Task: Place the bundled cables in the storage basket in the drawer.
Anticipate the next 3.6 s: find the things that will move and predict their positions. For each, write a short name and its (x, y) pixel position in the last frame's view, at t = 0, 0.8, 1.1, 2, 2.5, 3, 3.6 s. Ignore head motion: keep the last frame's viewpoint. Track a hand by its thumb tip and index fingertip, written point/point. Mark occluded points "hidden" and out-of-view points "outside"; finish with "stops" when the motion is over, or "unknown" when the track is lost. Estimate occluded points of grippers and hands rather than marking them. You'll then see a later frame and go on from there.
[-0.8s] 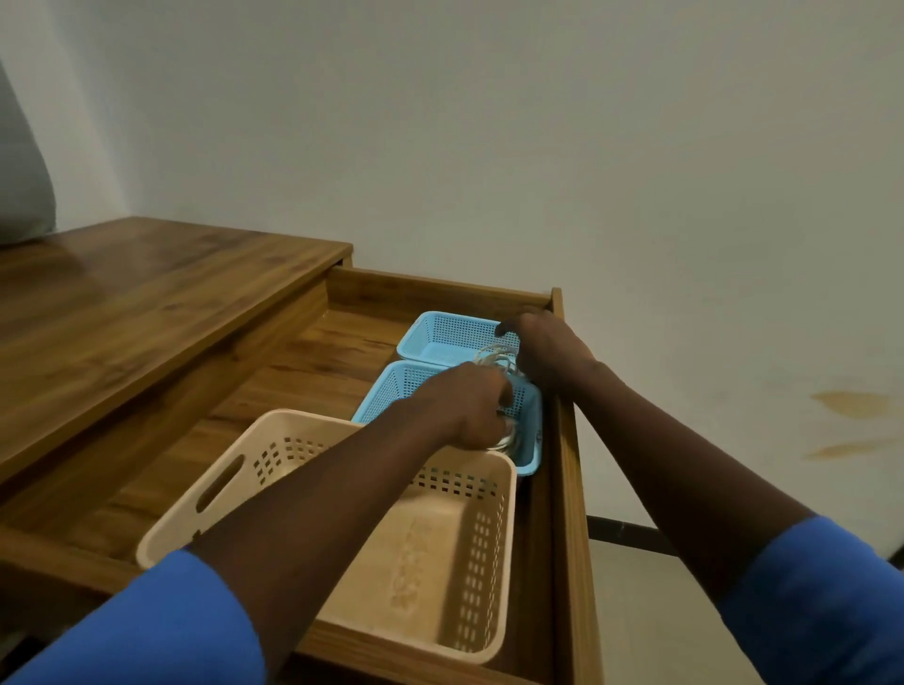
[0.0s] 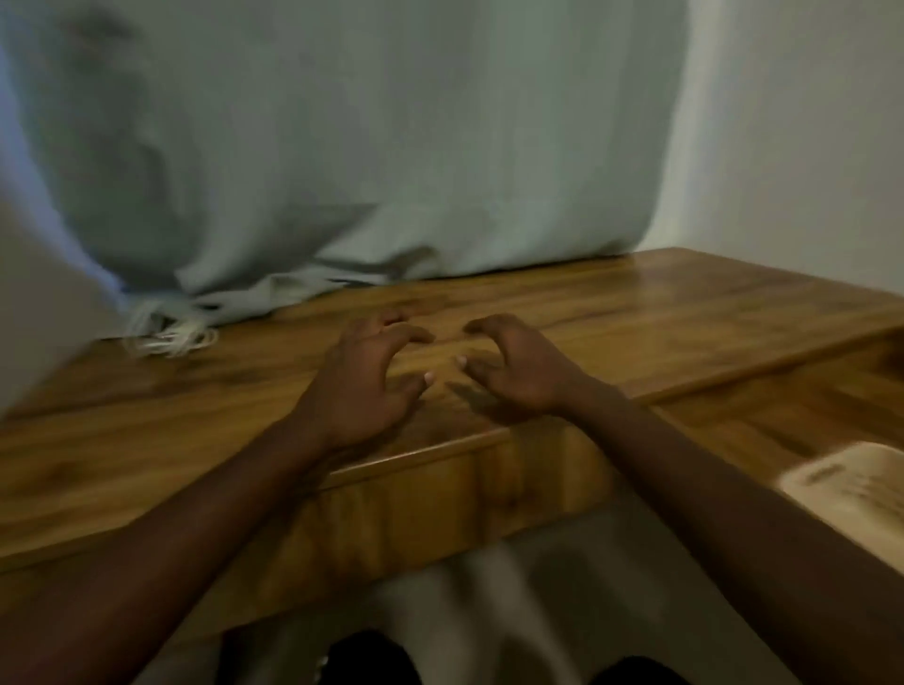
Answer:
white bundled cable: (177, 338) (206, 326) (338, 309) outside outside outside hidden
wooden drawer: (805, 438) (805, 438) (805, 438) (805, 438) (842, 474) (780, 418) (765, 400)
left hand: (433, 376)/(433, 336) (215, 340)/(201, 328) (328, 323)/(333, 305) outside outside (742, 591)/(797, 501) (673, 454)/(681, 383)
right hand: (458, 363)/(467, 331) (372, 373)/(390, 353) (443, 380)/(449, 356) outside outside (855, 438)/(859, 445) (732, 341)/(739, 349)

